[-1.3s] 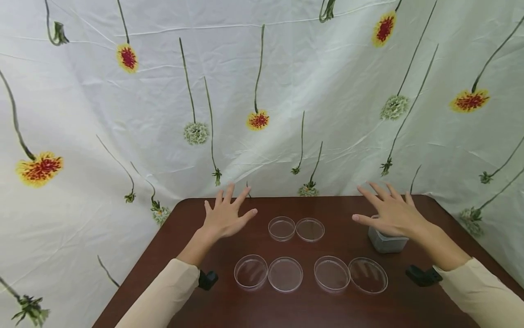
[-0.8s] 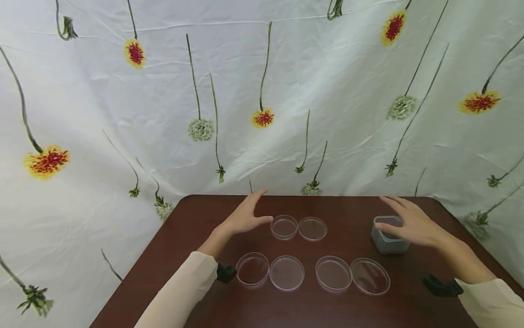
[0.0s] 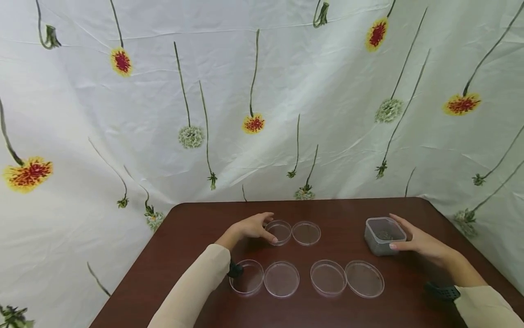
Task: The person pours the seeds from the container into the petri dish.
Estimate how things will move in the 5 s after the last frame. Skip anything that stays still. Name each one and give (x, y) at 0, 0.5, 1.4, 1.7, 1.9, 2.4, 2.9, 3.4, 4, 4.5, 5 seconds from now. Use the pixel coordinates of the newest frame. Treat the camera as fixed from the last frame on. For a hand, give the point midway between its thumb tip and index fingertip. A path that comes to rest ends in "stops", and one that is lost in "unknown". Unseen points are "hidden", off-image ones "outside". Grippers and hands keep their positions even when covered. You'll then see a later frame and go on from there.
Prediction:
clear square plastic seed container: (385, 236) (385, 237) (378, 231) (369, 222) (360, 216) (334, 202) (315, 198) (300, 200) (289, 206) (286, 210) (285, 213)
right hand: (379, 228) (377, 233) (368, 226) (360, 218) (351, 212) (325, 198) (307, 195) (292, 196) (281, 203) (279, 206) (278, 209)

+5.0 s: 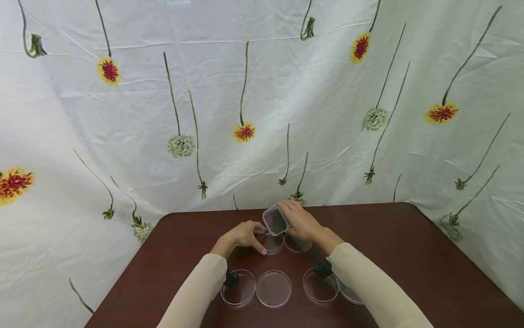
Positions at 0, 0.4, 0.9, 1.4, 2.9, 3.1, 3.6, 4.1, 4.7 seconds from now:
clear square plastic seed container: (276, 220) (275, 221) (273, 222) (273, 222) (275, 218) (276, 215) (277, 212) (278, 212) (281, 209)
right hand: (270, 216) (269, 216) (269, 216) (269, 216) (269, 214) (270, 212) (270, 211) (271, 207) (275, 203)

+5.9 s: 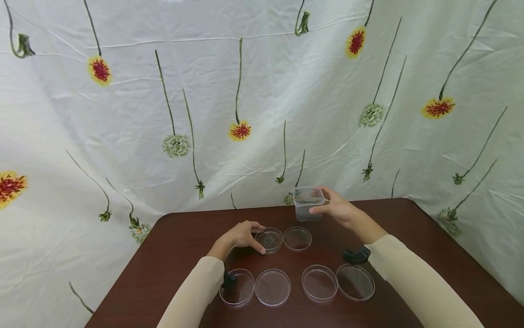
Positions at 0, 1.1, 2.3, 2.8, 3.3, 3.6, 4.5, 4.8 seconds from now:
clear square plastic seed container: (309, 203) (344, 212) (376, 229) stops
right hand: (302, 198) (336, 207) (368, 226) (370, 226) (371, 216) (368, 206) (335, 199) (324, 201)

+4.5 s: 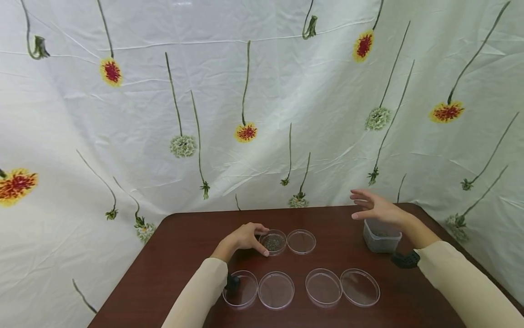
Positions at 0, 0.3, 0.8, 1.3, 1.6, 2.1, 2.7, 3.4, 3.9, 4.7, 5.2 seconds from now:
clear round petri dish lid: (301, 241) (301, 241) (301, 241) (301, 241) (301, 242) (300, 241) (299, 240) (297, 231) (289, 228) (277, 233) (272, 237)
right hand: (340, 202) (329, 204) (310, 212) (294, 226) (292, 236) (290, 240) (289, 238) (283, 227) (274, 225) (264, 230) (264, 236)

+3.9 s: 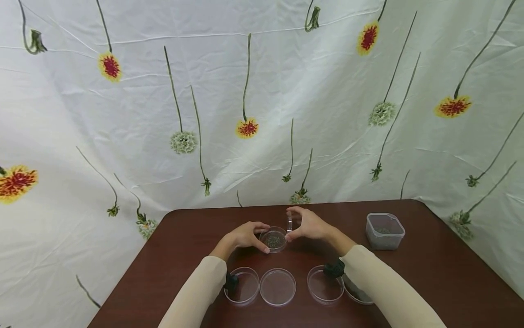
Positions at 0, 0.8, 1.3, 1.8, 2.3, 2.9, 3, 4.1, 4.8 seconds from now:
clear round petri dish lid: (291, 225) (279, 230) (273, 234) stops
left hand: (260, 238) (260, 238) (260, 238) (259, 238) (259, 238) (257, 236) (258, 235) (254, 228) (243, 236)
right hand: (276, 222) (265, 227) (266, 233) (268, 235) (268, 236) (268, 235) (268, 235) (279, 221) (304, 212)

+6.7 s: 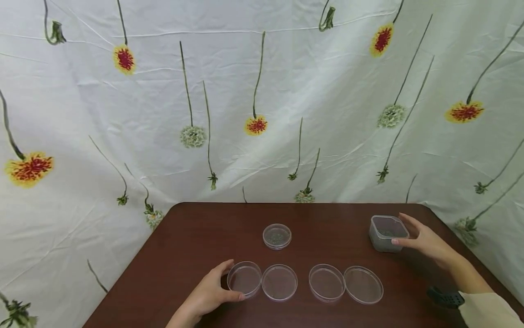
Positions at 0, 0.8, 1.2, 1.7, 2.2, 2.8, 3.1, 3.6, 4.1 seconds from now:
clear square plastic seed container: (388, 233) (388, 235) (385, 226) (367, 221) (350, 219) (329, 221) (315, 222) (290, 228) (268, 238)
right hand: (385, 226) (383, 229) (378, 221) (361, 213) (344, 213) (322, 215) (308, 217) (283, 224) (261, 236)

